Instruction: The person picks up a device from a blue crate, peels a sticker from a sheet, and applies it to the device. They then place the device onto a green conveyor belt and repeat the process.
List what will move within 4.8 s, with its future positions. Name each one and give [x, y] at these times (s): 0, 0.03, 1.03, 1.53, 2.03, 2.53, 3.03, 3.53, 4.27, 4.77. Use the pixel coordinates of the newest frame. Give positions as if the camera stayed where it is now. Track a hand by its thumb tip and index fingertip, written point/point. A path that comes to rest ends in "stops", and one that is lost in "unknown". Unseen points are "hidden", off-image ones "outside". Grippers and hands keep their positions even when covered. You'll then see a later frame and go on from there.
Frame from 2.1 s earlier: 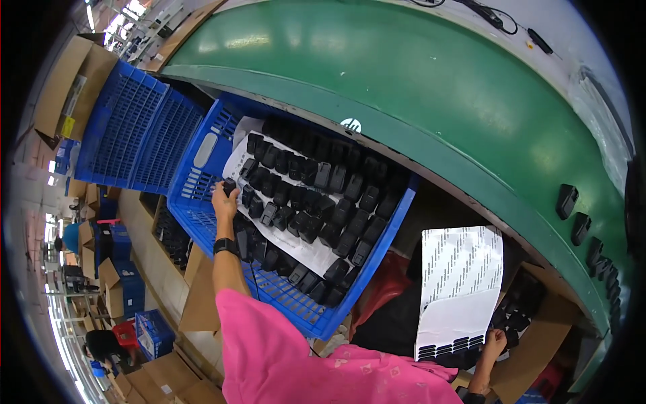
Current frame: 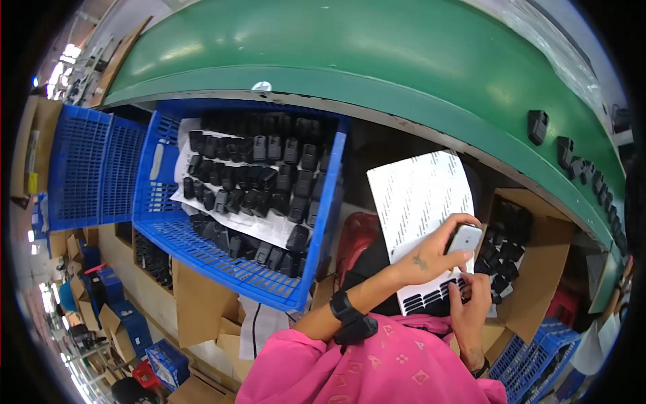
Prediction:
black device with grey base: [464, 240] [464, 240] [467, 272] [466, 272] [463, 272] [456, 261] [449, 277] [291, 238] [288, 225] [262, 218]
white sticker sheet: [424, 224] [424, 224] [424, 224] [424, 224] [424, 224] [424, 224] [424, 224] [432, 231] [438, 232] [437, 230]
black strip sticker: hidden hidden [475, 270] [474, 269] [472, 268] [454, 248] hidden hidden hidden hidden
left hand: [470, 256]/[477, 221] [471, 257]/[477, 221] [473, 284]/[474, 255] [470, 285]/[472, 257] [468, 283]/[469, 256] [461, 257]/[458, 236] [446, 294]/[459, 251] [291, 248]/[291, 226] [292, 234]/[292, 213] [266, 224]/[263, 208]
right hand: [458, 285]/[466, 283] [458, 286]/[466, 284] [495, 270]/[494, 276] [491, 274]/[493, 275] [487, 272]/[491, 274] [473, 275]/[473, 276] [479, 276]/[477, 264] [469, 275]/[466, 273] [467, 269]/[466, 268] [469, 268]/[466, 268]

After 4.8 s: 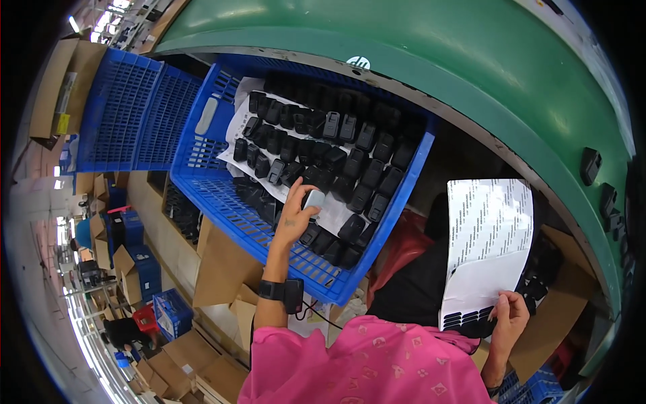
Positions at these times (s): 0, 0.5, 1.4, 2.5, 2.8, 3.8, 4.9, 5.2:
black device with grey base: [314, 201] [277, 183] [223, 149] [489, 285] [497, 307] [485, 273] [497, 311] [498, 309]
white sticker sheet: [487, 252] [486, 253] [477, 244] [496, 242] stops
left hand: [317, 209]/[317, 190] [280, 185]/[273, 169] [221, 148]/[226, 142] [492, 297]/[501, 266] [498, 317]/[508, 288] [489, 282]/[493, 257] [498, 324]/[509, 291] [500, 322]/[508, 291]
right hand: [504, 297]/[501, 296] [505, 296]/[501, 295] [494, 310]/[497, 304] [489, 322]/[493, 323] [525, 328]/[525, 328] [460, 328]/[472, 316] [522, 317]/[523, 317] [523, 314]/[524, 314]

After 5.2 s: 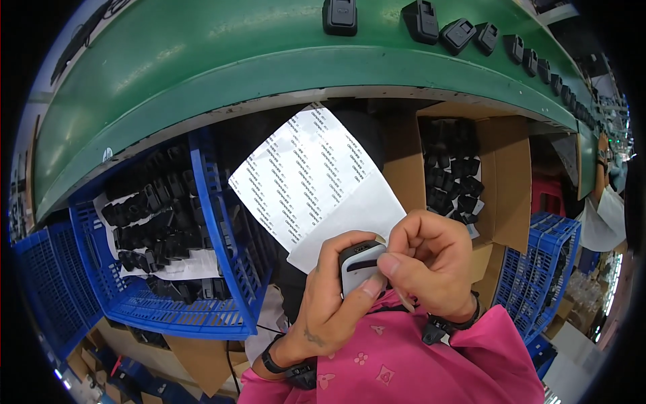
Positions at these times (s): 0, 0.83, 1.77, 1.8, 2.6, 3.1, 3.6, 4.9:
black device with grey base: [362, 268] [361, 268] [168, 308] [170, 308] [285, 264] hidden hidden [406, 242]
black strip sticker: hidden hidden [215, 316] [219, 317] hidden hidden hidden [372, 268]
black strip sticker: [362, 266] [360, 265] [189, 288] [191, 288] [292, 256] hidden hidden [371, 225]
left hand: [376, 280]/[366, 236] [374, 279]/[364, 237] [200, 300]/[201, 273] [200, 305]/[201, 272] [307, 268]/[301, 241] [356, 238]/[358, 234] [358, 226]/[357, 230] [362, 229]/[371, 211]
right hand: [389, 262]/[394, 258] [384, 253]/[393, 252] [447, 179]/[450, 188] [448, 178]/[450, 186] [365, 249]/[365, 233] [373, 255]/[383, 242] [377, 250]/[386, 238] [419, 251]/[428, 233]

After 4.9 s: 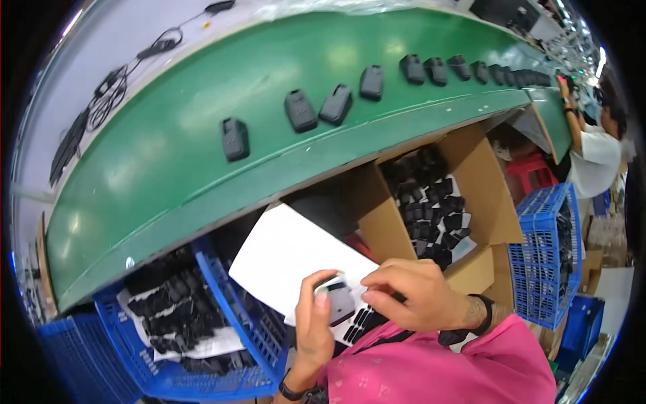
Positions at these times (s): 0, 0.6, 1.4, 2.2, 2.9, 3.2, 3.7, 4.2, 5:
black device with grey base: [336, 299] [334, 307] [340, 305] [230, 344] stops
black device with grey base: [235, 139] [235, 139] [235, 139] [235, 139] [235, 139] [202, 167] [338, 307] [348, 311] [346, 310]
white sticker sheet: [298, 263] [298, 263] [298, 263] [309, 274] [302, 279] [307, 276] [296, 269] stops
left hand: [321, 293]/[333, 275] [310, 302]/[337, 282] [314, 298]/[344, 280] [232, 343]/[226, 344] [224, 144]/[189, 128] [221, 160]/[204, 155] [344, 311]/[339, 286] [358, 319]/[349, 287] [358, 316]/[345, 286]
right hand: [370, 297]/[371, 282] [350, 297]/[355, 291] [363, 283]/[363, 277] [371, 250]/[368, 252] [396, 277]/[392, 273] [385, 293]/[382, 281] [394, 301]/[399, 296] [362, 308]/[364, 300] [358, 303]/[362, 296]

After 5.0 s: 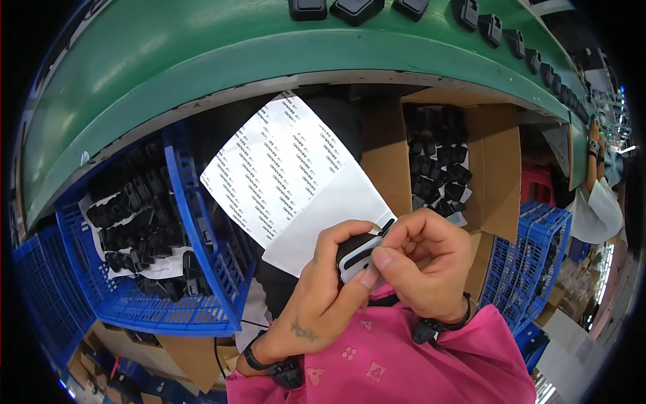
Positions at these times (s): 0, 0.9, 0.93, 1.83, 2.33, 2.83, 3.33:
black device with grey base: [358, 257] [358, 262] [354, 264] [338, 226] [343, 245] [357, 258] [355, 255]
black strip sticker: [357, 259] hidden hidden [337, 252] [353, 278] hidden hidden
black strip sticker: hidden hidden hidden hidden [387, 274] [367, 261] [356, 255]
left hand: [373, 269]/[364, 224] [352, 273]/[336, 208] [355, 278]/[343, 211] [297, 212]/[342, 194] [349, 249]/[352, 215] [380, 268]/[356, 224] [377, 265]/[353, 222]
right hand: [381, 252]/[388, 244] [385, 246]/[381, 233] [382, 249]/[377, 236] [362, 280]/[368, 264] [403, 273]/[416, 261] [395, 256]/[398, 242] [382, 253]/[386, 239]

